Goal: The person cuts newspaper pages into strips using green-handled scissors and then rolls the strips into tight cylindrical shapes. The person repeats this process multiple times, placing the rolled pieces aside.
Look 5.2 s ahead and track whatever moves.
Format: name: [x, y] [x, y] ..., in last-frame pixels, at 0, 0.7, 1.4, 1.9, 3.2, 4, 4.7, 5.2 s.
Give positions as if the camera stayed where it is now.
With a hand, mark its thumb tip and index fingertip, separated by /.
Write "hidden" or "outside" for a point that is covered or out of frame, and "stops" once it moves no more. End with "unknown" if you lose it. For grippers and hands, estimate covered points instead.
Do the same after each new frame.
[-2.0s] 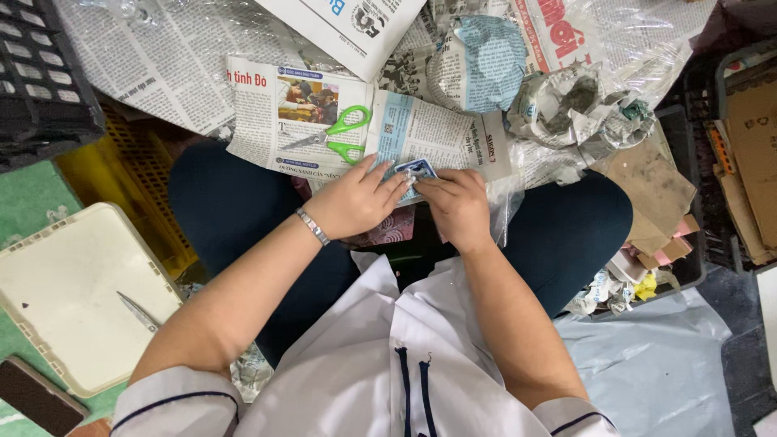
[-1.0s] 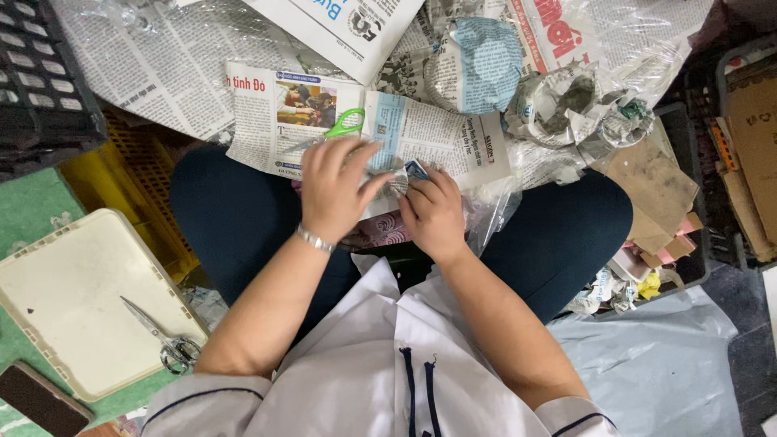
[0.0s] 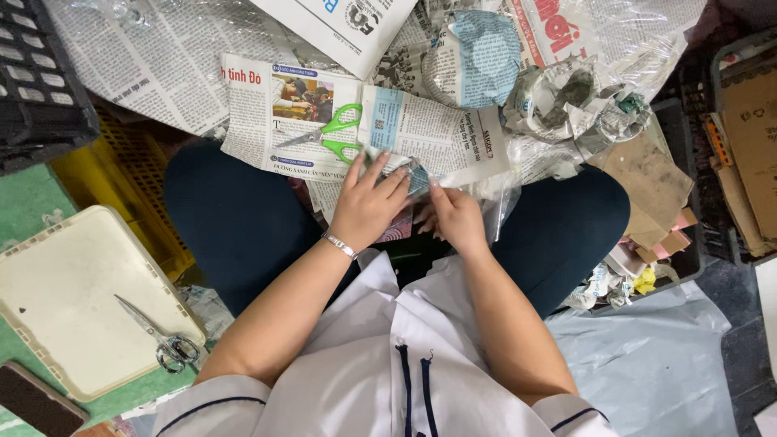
newspaper piece with blue patch: [410, 140] [405, 142] [390, 148] [398, 157] [387, 165] [406, 211] [403, 195] [442, 222]
left hand: [405, 200]/[406, 179] [394, 201]/[399, 188] [393, 198]/[396, 188] [387, 199]/[396, 187] [382, 202]/[357, 168] [407, 209]/[419, 231] [412, 219]/[411, 209] [425, 235]/[420, 229]
right hand: [434, 181]/[425, 200] [424, 181]/[416, 183] [414, 199]/[411, 174] [407, 206]/[401, 178] [409, 183]/[417, 188] [413, 280]/[411, 249] [420, 267]/[446, 186] [442, 250]/[424, 215]

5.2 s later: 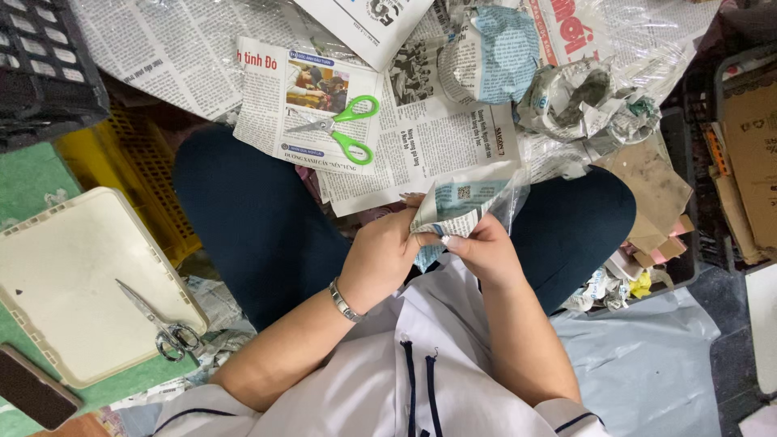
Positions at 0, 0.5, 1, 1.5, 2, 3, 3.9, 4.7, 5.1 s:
newspaper piece with blue patch: [452, 216] [440, 265] [433, 252] [436, 242] [429, 267] [445, 254] [415, 216] [419, 227] [417, 250]
left hand: [434, 228]/[428, 222] [423, 240]/[428, 233] [418, 267]/[433, 241] [426, 221]/[431, 221] [430, 227]/[439, 247] [440, 257]/[446, 223] [392, 192]/[409, 183] [396, 203]/[427, 201] [436, 233]/[451, 205]
right hand: [451, 244]/[433, 208] [438, 285]/[418, 243] [432, 256]/[436, 186] [424, 255]/[424, 212] [438, 297]/[456, 255] [471, 229]/[464, 240] [420, 227]/[435, 223] [404, 253]/[424, 215] [423, 256]/[398, 225]

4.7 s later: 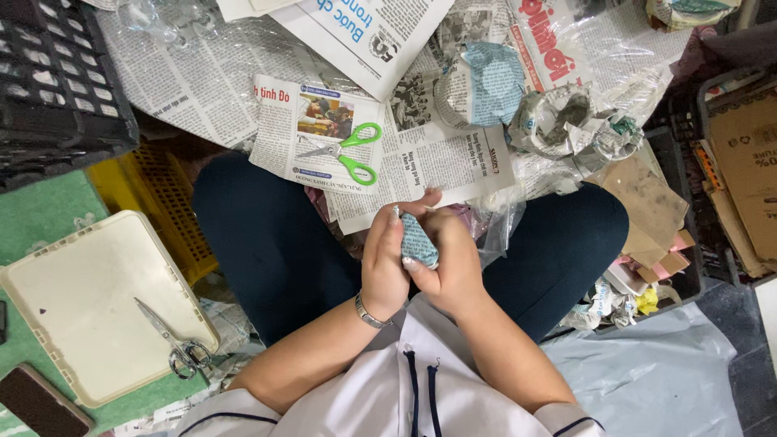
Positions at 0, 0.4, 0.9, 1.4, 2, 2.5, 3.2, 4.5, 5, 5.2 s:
newspaper piece with blue patch: [418, 240] [416, 262] [456, 239] [418, 234] [425, 234] [423, 232] [397, 172] [396, 190] [395, 204] [394, 206]
left hand: [395, 218]/[425, 216] [434, 246]/[447, 219] [407, 219]/[447, 203] [422, 235]/[428, 197] [437, 238]/[432, 213] [431, 235]/[427, 204] [338, 178]/[346, 146] [405, 210]/[394, 173] [403, 222]/[394, 205] [403, 226]/[392, 210]
right hand: [404, 264]/[423, 230] [422, 266]/[398, 238] [493, 215]/[451, 226] [427, 206]/[412, 193] [423, 201]/[385, 181] [415, 200]/[382, 182] [414, 146]/[389, 152] [396, 169]/[394, 135] [382, 204]/[399, 132] [383, 210]/[393, 138]

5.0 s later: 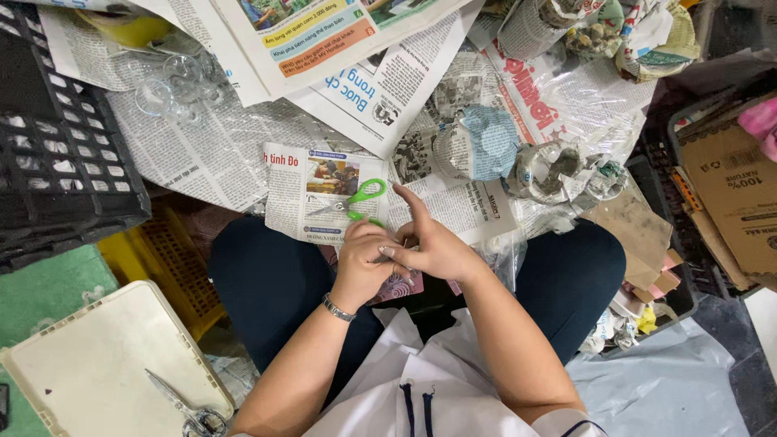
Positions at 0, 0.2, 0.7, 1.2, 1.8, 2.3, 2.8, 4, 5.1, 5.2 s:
newspaper piece with blue patch: [401, 252] [400, 254] [402, 177] [408, 154] [409, 166] stops
green-handled scissors: [350, 204] [350, 204] [350, 204] [350, 204] [357, 220] [431, 215] [447, 208] stops
newspaper piece with photo and red headline: [325, 194] [325, 194] [325, 194] [324, 191] [326, 197] [326, 197] [325, 192] [342, 214] [337, 209] [344, 210]
small clear stemmed glass: [160, 101] [160, 101] [160, 101] [160, 101] [160, 101] [170, 117] [193, 173] [369, 215] [373, 219] [377, 222]
left hand: [408, 268]/[399, 253] [409, 272]/[397, 258] [373, 221]/[365, 198] [379, 225]/[358, 191] [298, 204]/[269, 173] [208, 134]/[170, 119] [190, 185]/[179, 185] [380, 224]/[363, 203] [376, 251]/[368, 209] [374, 247]/[370, 210]
right hand: [389, 254]/[398, 186] [390, 260]/[393, 191] [384, 191]/[397, 155] [386, 183]/[386, 149] [380, 233]/[381, 196] [440, 225]/[447, 201] [370, 257]/[364, 215] [394, 239]/[385, 228] [397, 231]/[393, 212] [400, 233]/[396, 220]

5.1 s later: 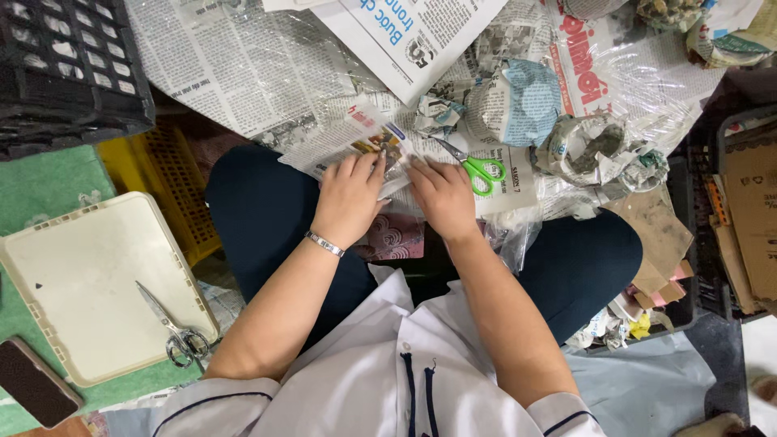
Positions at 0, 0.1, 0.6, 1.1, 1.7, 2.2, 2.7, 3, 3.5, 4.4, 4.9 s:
newspaper piece with blue patch: [438, 114] [438, 114] [438, 114] [438, 114] [438, 108] [446, 75] [559, 42] outside outside outside hidden
newspaper piece with photo and red headline: [352, 151] [359, 153] [357, 133] [358, 133] [358, 131] [364, 126] [371, 138] [364, 135] [367, 130] [361, 131] [377, 131]
small clear stemmed glass: [388, 168] [392, 172] [397, 175] [397, 174] [393, 171] [394, 163] [397, 166] [395, 160] [395, 157] [400, 173] [406, 183]
left hand: [385, 203]/[385, 157] [384, 199]/[386, 159] [383, 192]/[386, 159] [376, 192]/[387, 160] [373, 191]/[385, 157] [374, 188]/[386, 154] [375, 189]/[390, 155] [377, 187]/[390, 152] [378, 183]/[391, 146] [376, 187]/[395, 159] [378, 187]/[399, 169]
right hand: [410, 187]/[409, 165] [413, 190]/[411, 175] [412, 196]/[414, 187] [410, 197]/[414, 188] [431, 142]/[435, 109] [442, 104]/[438, 78] [581, 53]/[582, 39] outside outside [412, 160]/[430, 134] [426, 178]/[451, 150]

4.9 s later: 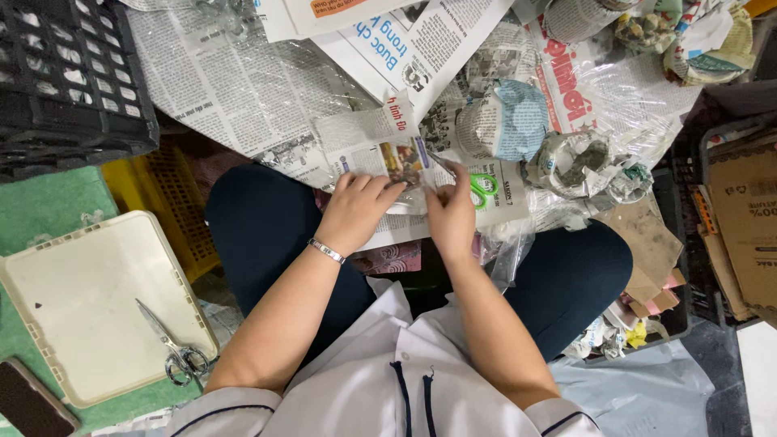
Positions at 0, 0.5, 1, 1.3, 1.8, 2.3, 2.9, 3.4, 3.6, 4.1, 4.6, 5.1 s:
newspaper piece with photo and red headline: [379, 149] [383, 155] [387, 166] [388, 164] [387, 161] [390, 154] [390, 151] stops
left hand: [381, 202]/[401, 185] [385, 218]/[393, 187] [385, 228]/[384, 198] [387, 219]/[381, 201] [390, 213]/[391, 191] [393, 197]/[391, 188] [390, 206]/[388, 175] [392, 184]/[385, 177] [393, 188]/[387, 179] [396, 199]/[392, 177] [396, 196]/[396, 168] [387, 182]/[393, 158]
right hand: [427, 193]/[450, 166] [416, 216]/[415, 181] [430, 211]/[422, 179] [426, 224]/[421, 182] [423, 205]/[423, 177] [417, 216]/[414, 190] [418, 186]/[408, 170] [424, 203]/[417, 168] [423, 202]/[413, 172] [419, 200]/[412, 160] [415, 186]/[408, 162] [418, 184]/[412, 154]

